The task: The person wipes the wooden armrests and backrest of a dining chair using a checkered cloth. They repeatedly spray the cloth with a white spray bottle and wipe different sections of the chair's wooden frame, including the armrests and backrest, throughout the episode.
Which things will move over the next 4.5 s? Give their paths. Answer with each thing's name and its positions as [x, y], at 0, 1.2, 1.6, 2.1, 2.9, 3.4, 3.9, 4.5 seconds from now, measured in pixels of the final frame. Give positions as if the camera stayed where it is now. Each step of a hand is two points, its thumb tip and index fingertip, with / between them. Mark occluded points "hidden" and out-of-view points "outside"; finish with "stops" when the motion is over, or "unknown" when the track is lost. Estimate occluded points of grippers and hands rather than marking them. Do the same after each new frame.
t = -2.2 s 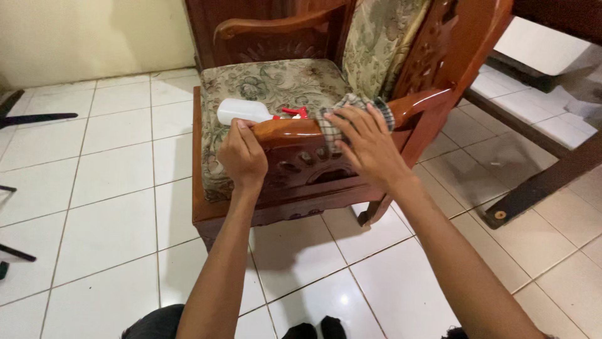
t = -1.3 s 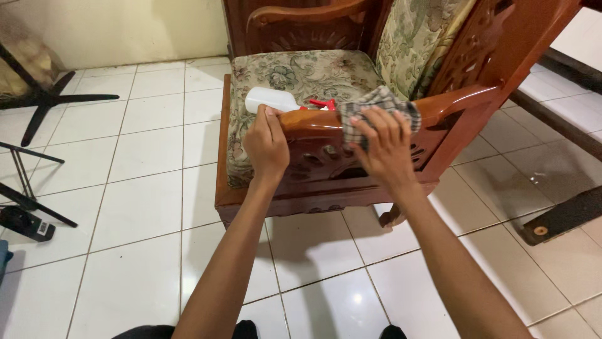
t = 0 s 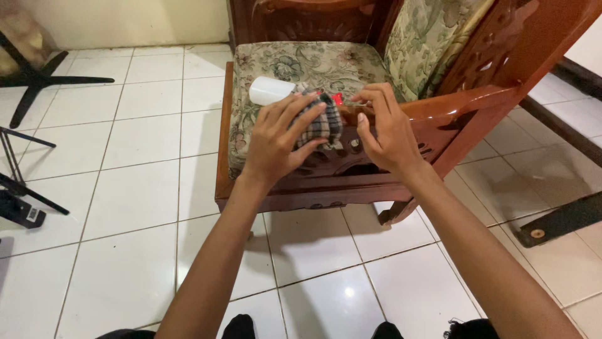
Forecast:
checkered cloth: [315, 120] [452, 91] [453, 94] [406, 104] [343, 114] [367, 109] [449, 90] [415, 100]
left hand: [322, 143]/[322, 106] [464, 104]/[467, 78] [464, 106]/[463, 82] [429, 110]/[416, 93] [359, 106]/[333, 102] [397, 103]/[372, 100] [477, 86]/[451, 79] [440, 96]/[414, 96]
right hand: [362, 116]/[359, 100] [486, 128]/[490, 82] [478, 126]/[492, 84] [438, 106]/[437, 90] [385, 93]/[379, 100] [450, 99]/[443, 96] [489, 117]/[498, 80] [453, 101]/[456, 82]

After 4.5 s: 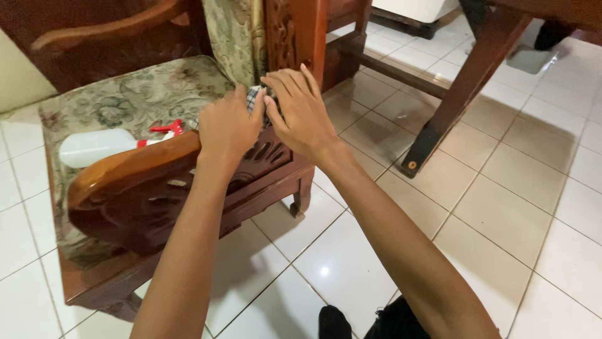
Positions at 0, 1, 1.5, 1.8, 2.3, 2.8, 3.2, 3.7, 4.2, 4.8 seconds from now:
checkered cloth: [245, 105] [145, 158] [222, 131] [189, 150] [164, 162] [262, 103] [275, 91] [240, 115] [178, 150] [94, 181]
left hand: [263, 94]/[243, 101] [157, 141]/[138, 154] [246, 140]/[219, 117] [211, 171]/[188, 133] [187, 179]/[161, 142] [281, 112]/[255, 92] [290, 100]/[271, 80] [257, 123]/[241, 98] [210, 167]/[175, 137] [98, 168]/[100, 170]
right hand: [268, 99]/[266, 78] [239, 113]/[235, 108] [238, 94]/[243, 110] [197, 104]/[205, 117] [198, 120]/[203, 126] [291, 94]/[288, 72] [290, 91]/[293, 68] [250, 103]/[253, 91] [187, 123]/[196, 118] [190, 138]/[205, 134]

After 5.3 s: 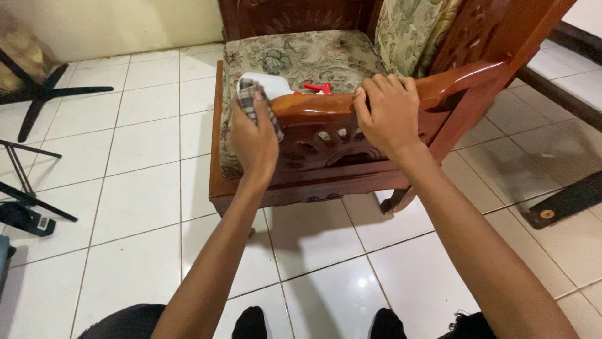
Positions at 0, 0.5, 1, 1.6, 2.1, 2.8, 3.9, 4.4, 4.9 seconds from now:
checkered cloth: [256, 105] [325, 97] [292, 89] [336, 93] [426, 78] [337, 100] [343, 100] [295, 109] [367, 113]
wooden armchair with floral cushions: [337, 91] [337, 91] [337, 91] [337, 91] [337, 91] [337, 91] [337, 91] [352, 82] [369, 85]
left hand: [258, 100]/[259, 103] [352, 107]/[329, 84] [307, 84]/[283, 98] [377, 83]/[351, 97] [453, 75]/[427, 84] [363, 100]/[332, 98] [365, 103]/[337, 102] [319, 100]/[302, 114] [386, 133]/[358, 100]
right hand: [360, 89]/[364, 94] [366, 93]/[362, 90] [366, 98]/[359, 91] [480, 53]/[461, 60] [466, 70]/[460, 55] [440, 86]/[446, 78] [422, 76]/[412, 91] [429, 80]/[415, 86] [475, 67]/[460, 78]

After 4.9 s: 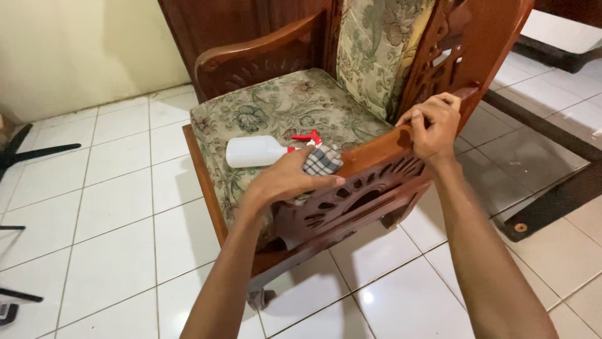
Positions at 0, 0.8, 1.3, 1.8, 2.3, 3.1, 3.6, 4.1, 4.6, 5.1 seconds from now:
checkered cloth: [320, 162] [379, 150] [320, 202] [351, 156] [329, 187] [335, 184] [287, 193] [282, 199] [278, 196] [277, 156]
left hand: [338, 183]/[313, 147] [395, 166]/[367, 140] [324, 189]/[327, 186] [361, 159]/[349, 159] [339, 181]/[331, 184] [340, 196]/[331, 164] [290, 176]/[286, 170] [270, 188]/[259, 179] [268, 194]/[259, 187] [260, 135]/[264, 126]
right hand: [414, 111]/[404, 120] [395, 130]/[392, 129] [356, 166]/[354, 164] [369, 160]/[359, 137] [367, 173]/[354, 159] [351, 169]/[348, 162] [318, 184]/[322, 182] [302, 179]/[310, 182] [299, 178]/[309, 177] [292, 170]/[321, 155]

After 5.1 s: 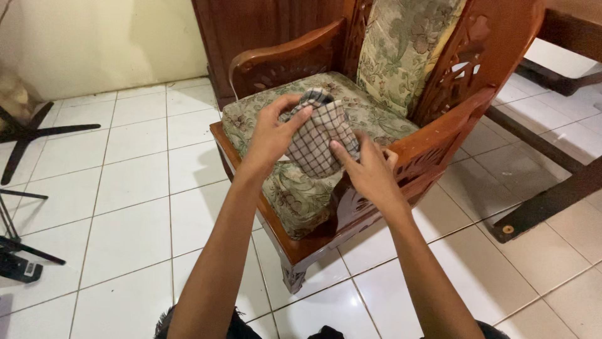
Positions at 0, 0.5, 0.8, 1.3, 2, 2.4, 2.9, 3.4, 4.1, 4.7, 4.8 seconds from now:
checkered cloth: [320, 134] [363, 102] [384, 106] [385, 103] [365, 96] [365, 101] [382, 95] [410, 96] [387, 102] [275, 144] [251, 157]
white spray bottle with red trigger: [314, 143] [314, 143] [307, 141] [302, 138] [308, 160] [315, 163] [322, 148] [327, 111] [328, 128] [336, 141] [336, 141]
left hand: [311, 111]/[312, 105] [329, 99]/[328, 89] [346, 143]/[342, 117] [339, 136]/[336, 118] [326, 102]/[334, 129] [335, 105]/[342, 130] [349, 112]/[341, 106] [352, 115]/[359, 95] [352, 157]/[346, 118] [259, 138]/[262, 134] [248, 151]/[244, 147]
right hand: [333, 146]/[355, 138] [368, 111]/[383, 96] [386, 109]/[402, 102] [392, 102]/[401, 101] [381, 95]/[388, 87] [379, 98]/[379, 88] [393, 95]/[400, 91] [416, 99]/[436, 98] [399, 97]/[402, 93] [320, 151]/[328, 116] [310, 173]/[311, 146]

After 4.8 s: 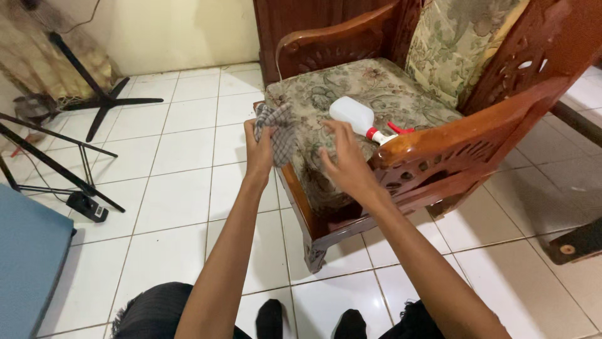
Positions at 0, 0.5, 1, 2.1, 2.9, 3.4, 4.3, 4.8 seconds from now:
checkered cloth: [274, 132] [285, 176] [273, 170] [261, 146] [272, 173] [257, 137] [275, 190] [276, 199]
left hand: [270, 126]/[268, 123] [301, 183]/[287, 171] [277, 168]/[263, 164] [267, 146]/[257, 137] [274, 173]/[269, 167] [266, 136]/[254, 126] [284, 188]/[270, 184] [285, 203]/[278, 194]
right hand: [322, 147]/[325, 121] [311, 175]/[312, 163] [304, 180]/[307, 167] [283, 186]/[278, 168] [288, 176]/[279, 166] [288, 174]/[279, 163] [287, 188]/[278, 181] [292, 182]/[278, 177]

